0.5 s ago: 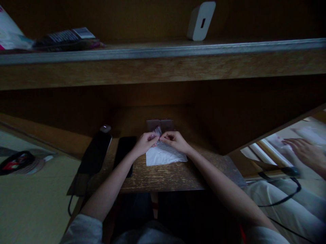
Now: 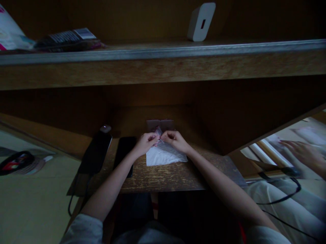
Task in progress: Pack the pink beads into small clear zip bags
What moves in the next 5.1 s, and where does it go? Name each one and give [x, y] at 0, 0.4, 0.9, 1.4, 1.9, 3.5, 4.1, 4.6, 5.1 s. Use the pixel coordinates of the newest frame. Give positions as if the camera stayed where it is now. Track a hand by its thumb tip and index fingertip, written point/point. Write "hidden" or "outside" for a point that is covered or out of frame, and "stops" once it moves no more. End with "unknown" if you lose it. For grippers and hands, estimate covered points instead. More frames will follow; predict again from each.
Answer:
small clear zip bag: [159, 134] [158, 135] [159, 137] [158, 136] [160, 130] [165, 129] [165, 129] [165, 130] [163, 131]
left hand: [159, 137]/[157, 144] [156, 139]/[156, 143] [155, 140]/[154, 144] [156, 139]/[155, 143] [156, 133]/[154, 132] [160, 138]/[159, 134] [159, 139]/[161, 133] [156, 137]/[159, 135] [155, 136]/[157, 135]
right hand: [162, 137]/[161, 142] [161, 140]/[162, 140] [163, 137]/[165, 138] [164, 138]/[160, 137] [171, 128]/[165, 129] [171, 125]/[173, 130] [172, 125]/[167, 127] [169, 127]/[166, 130] [169, 127]/[174, 132]

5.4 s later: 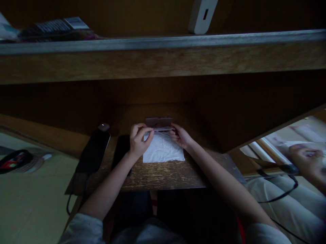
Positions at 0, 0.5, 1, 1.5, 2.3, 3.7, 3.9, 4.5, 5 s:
small clear zip bag with pink beads: [151, 122] [151, 122] [151, 122] [151, 122] [154, 124] [152, 128] [152, 127] [162, 127] [161, 132]
left hand: [151, 131]/[152, 131] [144, 133]/[146, 134] [149, 160]/[148, 155] [146, 154]/[148, 147] [156, 132]/[157, 126] [148, 123]/[148, 124] [147, 121]/[147, 122] [156, 128]/[156, 127] [166, 139]/[166, 140]
right hand: [170, 123]/[174, 130] [163, 140]/[169, 144] [164, 143]/[172, 144] [164, 143]/[171, 144] [165, 142]/[170, 143] [155, 150]/[154, 144] [160, 138]/[157, 139] [168, 129]/[172, 134] [164, 135]/[170, 140]

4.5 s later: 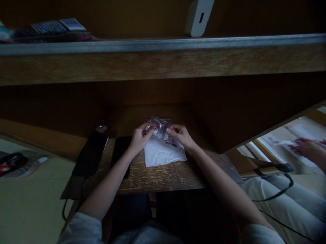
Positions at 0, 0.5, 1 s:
left hand: [154, 129]/[155, 128] [164, 140]/[165, 141] [163, 138]/[163, 141]
right hand: [166, 130]/[170, 135] [162, 136]/[168, 141] [162, 136]/[167, 141]

